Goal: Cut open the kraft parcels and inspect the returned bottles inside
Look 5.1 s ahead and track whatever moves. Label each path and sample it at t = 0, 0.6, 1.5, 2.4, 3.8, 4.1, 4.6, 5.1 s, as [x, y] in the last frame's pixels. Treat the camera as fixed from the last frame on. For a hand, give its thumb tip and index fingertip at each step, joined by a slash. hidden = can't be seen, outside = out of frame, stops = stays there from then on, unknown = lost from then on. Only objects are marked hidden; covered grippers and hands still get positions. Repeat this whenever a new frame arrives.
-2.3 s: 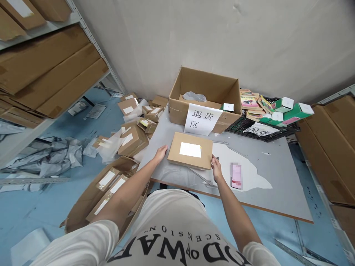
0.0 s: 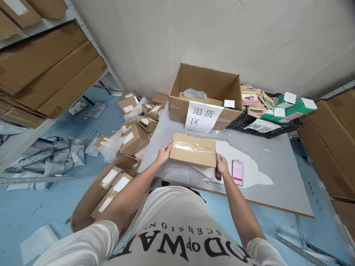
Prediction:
red and black utility knife: [218, 173] [218, 173] [218, 173] [218, 173] [218, 173] [218, 173] [222, 164] [222, 164]
left hand: [171, 145]/[173, 144] [173, 160]/[175, 155] [173, 146]/[173, 146] [170, 155]/[171, 150] [173, 143]/[172, 146] [174, 143]/[174, 142] [173, 147]/[172, 141] [185, 162]/[186, 150]
right hand: [218, 154]/[213, 154] [207, 168]/[209, 161] [211, 153]/[210, 158] [211, 164]/[210, 158] [211, 149]/[212, 158] [211, 146]/[210, 153] [217, 168]/[221, 163] [215, 172]/[219, 163]

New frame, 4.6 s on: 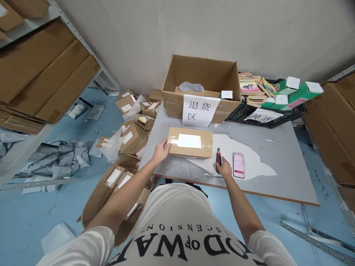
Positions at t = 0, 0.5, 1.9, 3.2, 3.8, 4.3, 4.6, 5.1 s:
red and black utility knife: [219, 159] [219, 159] [213, 159] hidden [121, 142] [136, 140] [138, 139] [149, 139]
left hand: [170, 144]/[168, 139] [183, 158]/[183, 147] [185, 161]/[186, 149] [185, 164]/[186, 149] [185, 164]/[186, 150] [181, 163]/[181, 147] stops

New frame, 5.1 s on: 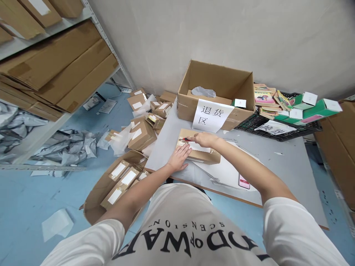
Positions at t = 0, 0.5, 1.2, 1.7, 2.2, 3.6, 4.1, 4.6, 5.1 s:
red and black utility knife: [190, 139] [195, 139] [216, 145] [232, 151] [238, 154] [230, 161] [230, 161] [233, 159] [232, 163]
right hand: [197, 142]/[186, 139] [202, 142]/[191, 139] [224, 147]/[212, 144] [243, 154]/[230, 150] [249, 159]/[238, 151] [232, 163]/[232, 155] [233, 163]/[232, 154] [234, 160]/[232, 152] [234, 164]/[231, 156]

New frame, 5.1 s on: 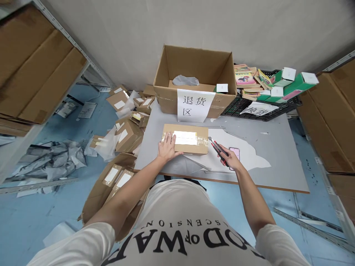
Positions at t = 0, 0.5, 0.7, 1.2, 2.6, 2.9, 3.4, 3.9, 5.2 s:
red and black utility knife: [219, 151] [219, 157] [219, 157] [219, 167] [222, 153] [219, 154] [214, 155] [214, 152] [205, 120]
right hand: [220, 152]/[218, 144] [220, 157]/[218, 148] [220, 159]/[219, 149] [220, 168]/[218, 158] [216, 155]/[219, 152] [213, 153]/[216, 151] [210, 155]/[209, 147] [210, 153]/[209, 144] [201, 123]/[198, 120]

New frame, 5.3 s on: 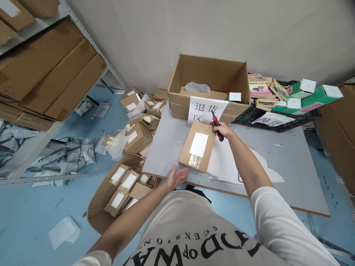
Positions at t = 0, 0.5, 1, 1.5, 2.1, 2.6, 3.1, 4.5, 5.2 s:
red and black utility knife: [217, 127] [226, 157] [215, 164] [219, 157] [211, 136] [209, 131] [224, 132] [231, 159] [232, 159]
left hand: [173, 164]/[190, 168] [168, 139]/[179, 140] [180, 140]/[190, 141] [181, 147]/[189, 144] [191, 172]/[189, 158] [201, 168]/[197, 158] [199, 173]/[199, 162] [188, 157]/[174, 137] [188, 156]/[174, 137]
right hand: [214, 130]/[211, 125] [221, 156]/[221, 149] [212, 162]/[209, 152] [215, 157]/[211, 147] [209, 139]/[201, 136] [205, 136]/[200, 132] [217, 134]/[216, 127] [231, 160]/[231, 150] [232, 159]/[230, 150]

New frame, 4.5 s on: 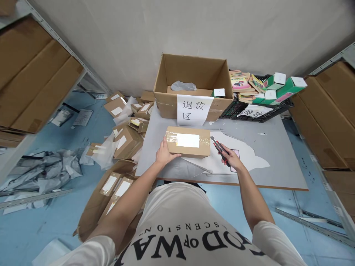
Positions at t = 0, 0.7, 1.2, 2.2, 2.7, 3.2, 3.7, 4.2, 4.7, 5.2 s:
red and black utility knife: [220, 151] [221, 151] [221, 159] [222, 166] [226, 153] [216, 151] [215, 153] [216, 158] stops
left hand: [180, 155]/[164, 136] [180, 153]/[164, 136] [180, 154]/[164, 137] [179, 155]/[165, 137] [180, 155]/[164, 138] [180, 155]/[164, 138] [180, 156]/[164, 139] [177, 151]/[165, 138] [188, 163]/[184, 145] [188, 166]/[183, 146]
right hand: [221, 152]/[220, 143] [222, 150]/[220, 143] [223, 159]/[221, 150] [224, 167]/[223, 158] [226, 161]/[229, 151] [213, 159]/[216, 151] [213, 162]/[214, 152] [217, 142]/[223, 134] [198, 143]/[199, 131] [201, 139]/[198, 134]

